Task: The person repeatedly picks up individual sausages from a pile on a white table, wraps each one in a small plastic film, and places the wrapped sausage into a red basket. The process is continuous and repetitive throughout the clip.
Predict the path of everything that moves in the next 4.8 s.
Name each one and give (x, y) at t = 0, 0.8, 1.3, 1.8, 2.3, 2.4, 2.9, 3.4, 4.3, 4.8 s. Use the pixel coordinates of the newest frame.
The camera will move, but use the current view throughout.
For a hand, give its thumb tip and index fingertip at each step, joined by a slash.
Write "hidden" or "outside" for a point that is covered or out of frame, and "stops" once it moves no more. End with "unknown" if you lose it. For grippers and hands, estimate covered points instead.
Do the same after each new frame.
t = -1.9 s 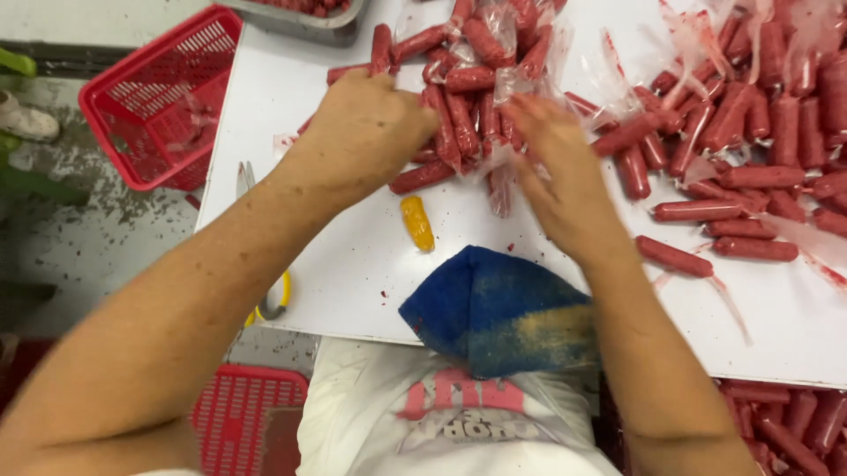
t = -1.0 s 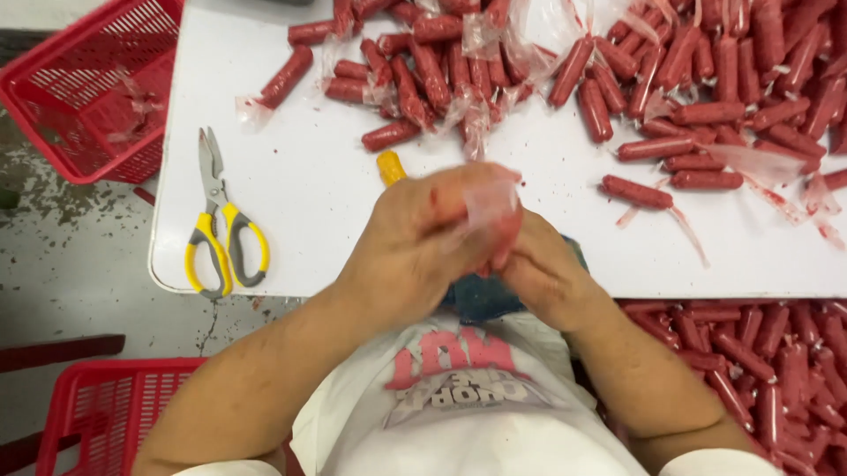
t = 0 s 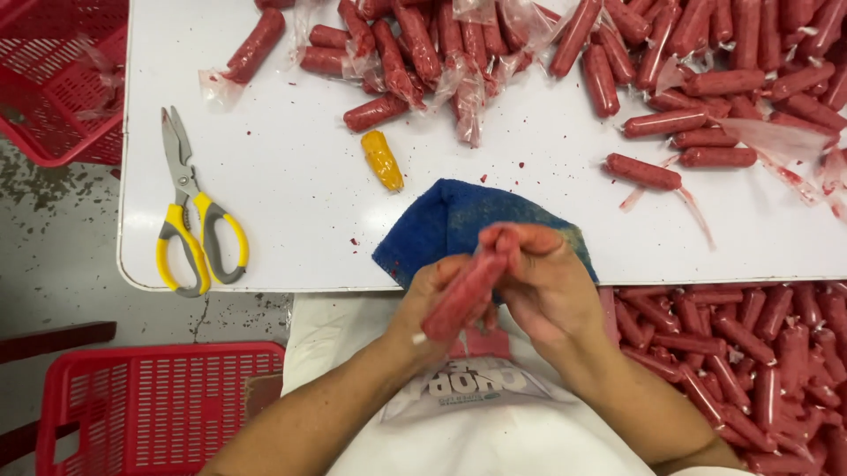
red sausage in plastic film: (463, 297) (488, 233) (504, 194) (518, 199) outside outside hidden hidden hidden hidden
red sausage in plastic film: hidden hidden hidden hidden hidden (470, 165) (469, 253) (462, 262) (378, 302) (330, 254)
left hand: (488, 282)/(491, 294) (511, 276)/(492, 231) (509, 218)/(497, 190) (455, 122)/(460, 115) (472, 71)/(483, 49) (501, 70)/(518, 30) (422, 304)/(453, 241) (487, 275)/(479, 246) (391, 322)/(433, 292) (331, 247)/(355, 244)
right hand: (492, 257)/(492, 252) (500, 245)/(487, 255) (500, 213)/(531, 189) (489, 168)/(483, 176) (510, 106)/(488, 75) (493, 116)/(478, 98) (491, 241)/(469, 248) (608, 278)/(673, 249) (457, 220)/(454, 209) outside

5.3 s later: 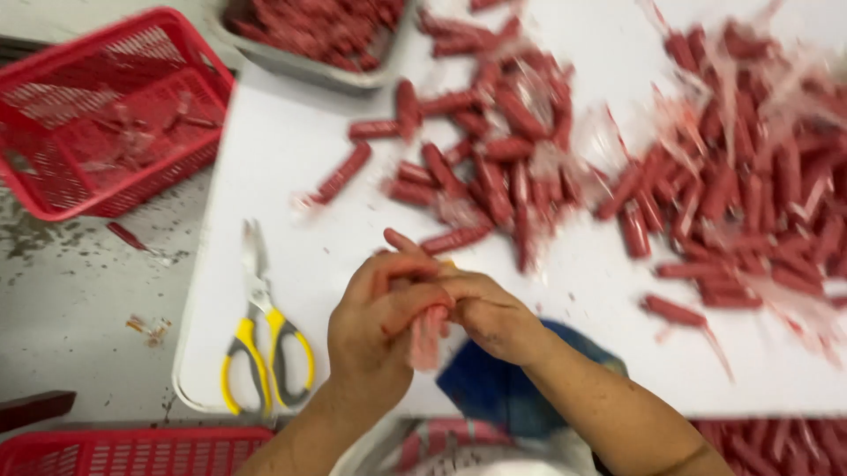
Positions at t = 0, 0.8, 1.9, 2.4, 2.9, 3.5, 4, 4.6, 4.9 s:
red sausage in plastic film: (434, 315) outside (573, 350) hidden hidden hidden hidden hidden hidden
red sausage in plastic film: (525, 235) (525, 235) (525, 235) (549, 267) (578, 306) (527, 361) (516, 422) (545, 383) (559, 364)
left hand: (423, 302)/(443, 299) (548, 438)/(553, 441) (576, 369)/(550, 340) (594, 232)/(646, 206) (686, 269)/(678, 275) (513, 442)/(519, 456) (567, 422)/(572, 438) (611, 461)/(577, 396) (594, 430)/(567, 382)
right hand: (442, 317)/(404, 295) outside (566, 341)/(581, 329) (675, 249)/(692, 229) (621, 285)/(612, 290) (521, 441)/(512, 430) (587, 426)/(584, 421) (590, 419)/(580, 425) (581, 407)/(560, 397)

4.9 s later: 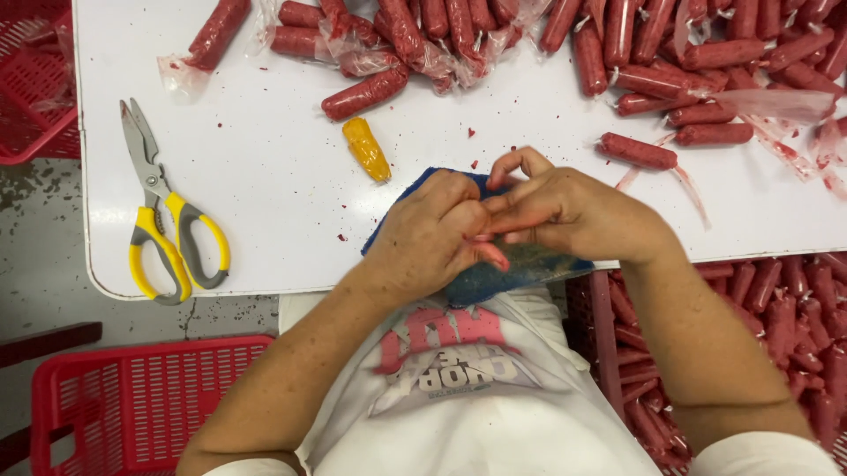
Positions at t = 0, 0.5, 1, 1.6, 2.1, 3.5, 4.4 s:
red sausage in plastic film: (492, 212) (516, 211) hidden hidden hidden hidden hidden
red sausage in plastic film: hidden hidden hidden (553, 166) (481, 239) (471, 224) (501, 201)
left hand: (507, 261)/(485, 221) (527, 223)/(524, 220) outside (506, 101)/(490, 100) (403, 222)/(382, 238) (462, 209)/(455, 223) (478, 209)/(449, 171)
right hand: (501, 244)/(473, 235) (503, 222)/(518, 189) (637, 12)/outside (540, 128)/(520, 154) (493, 226)/(485, 248) (498, 223)/(483, 224) (473, 205)/(501, 179)

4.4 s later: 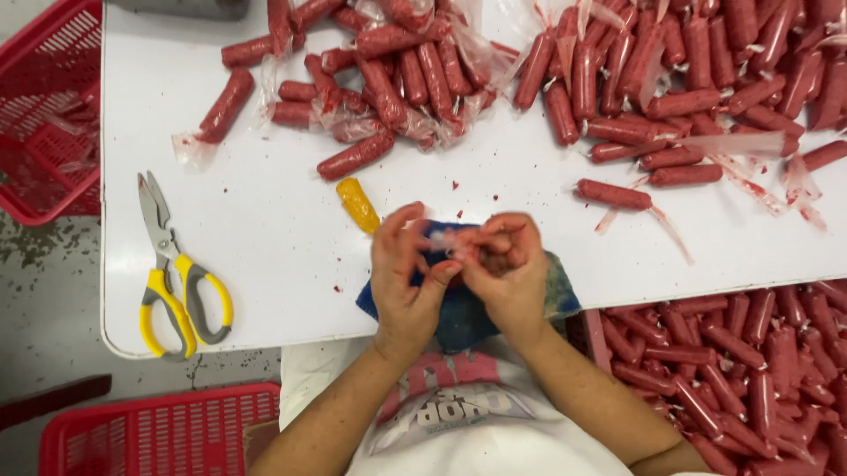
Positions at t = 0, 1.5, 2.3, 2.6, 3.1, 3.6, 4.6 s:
red sausage in plastic film: hidden (451, 243) (462, 310) (466, 286) (439, 266) (474, 276) hidden
left hand: (456, 261)/(427, 228) (479, 261)/(473, 226) (400, 363)/(436, 334) (441, 359)/(443, 361) (487, 295)/(493, 296) (490, 323)/(470, 272) unknown
right hand: (454, 256)/(479, 230) (547, 202)/(511, 176) (477, 294)/(463, 293) (461, 353)/(450, 349) (482, 263)/(483, 255) (477, 290)/(463, 291) (568, 123)/(562, 98)

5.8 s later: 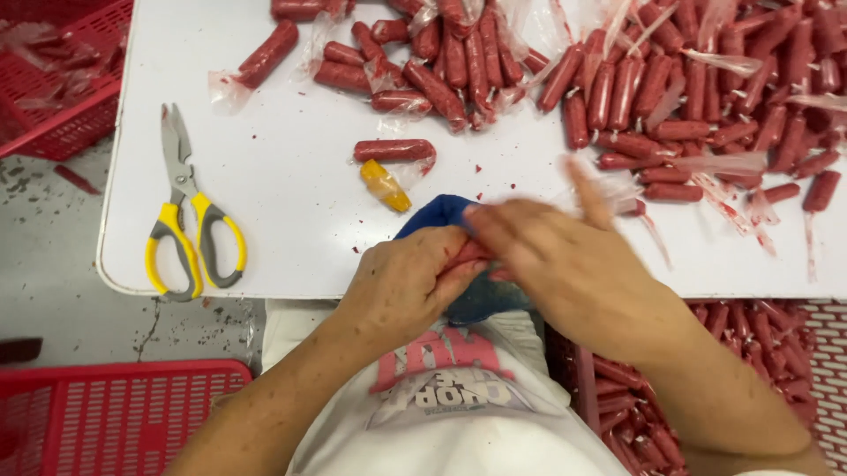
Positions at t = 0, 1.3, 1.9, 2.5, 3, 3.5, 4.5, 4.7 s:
red sausage in plastic film: (466, 251) hidden (395, 197) (479, 306) (484, 262) (491, 223) (518, 234) (630, 129)
left hand: (474, 264)/(454, 271) (355, 259)/(370, 247) (391, 189)/(406, 218) (464, 285)/(474, 282) (494, 239)/(484, 235) (505, 278)/(493, 244) (515, 152)/(517, 157) (490, 138)/(507, 80)
right hand: (517, 256)/(480, 210) outside (438, 187)/(411, 208) (530, 301)/(510, 311) (500, 257)/(495, 262) (487, 235)/(489, 221) (505, 215)/(503, 217) (638, 130)/(644, 113)

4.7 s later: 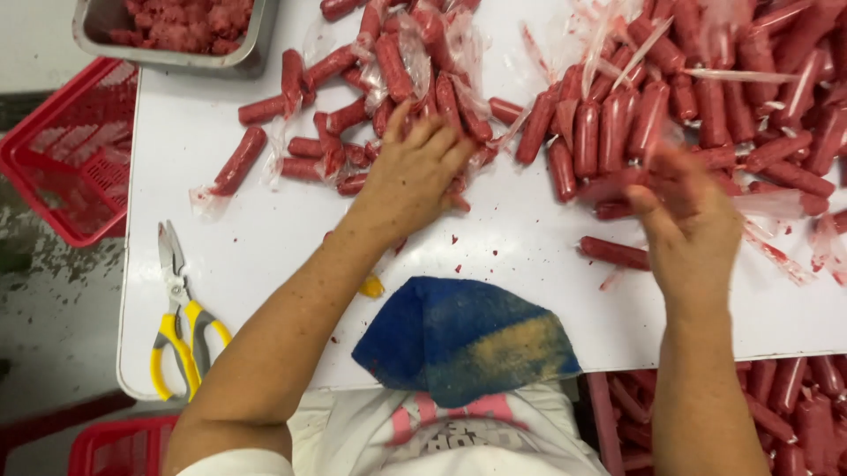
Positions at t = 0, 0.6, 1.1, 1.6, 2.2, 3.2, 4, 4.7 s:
red sausage in plastic film: (611, 186) (643, 177) stops
red sausage in plastic film: hidden (471, 285) (443, 323) outside (459, 368) (476, 327) hidden hidden
red sausage in plastic film: hidden hidden (454, 190) (454, 190) (454, 190) (454, 190) (477, 192) (417, 449)
left hand: (468, 200)/(475, 142) (492, 221)/(498, 204) (348, 426)/(375, 345) (427, 459)/(428, 453) (452, 370)/(443, 374) (458, 340)/(467, 331) (469, 215)/(459, 195) outside/(410, 444)
right hand: (616, 192)/(622, 171) (478, 248)/(475, 274) (432, 367)/(420, 362) outside (480, 362)/(444, 371) (453, 342)/(476, 306) (525, 239)/(508, 222) (445, 390)/(451, 381)

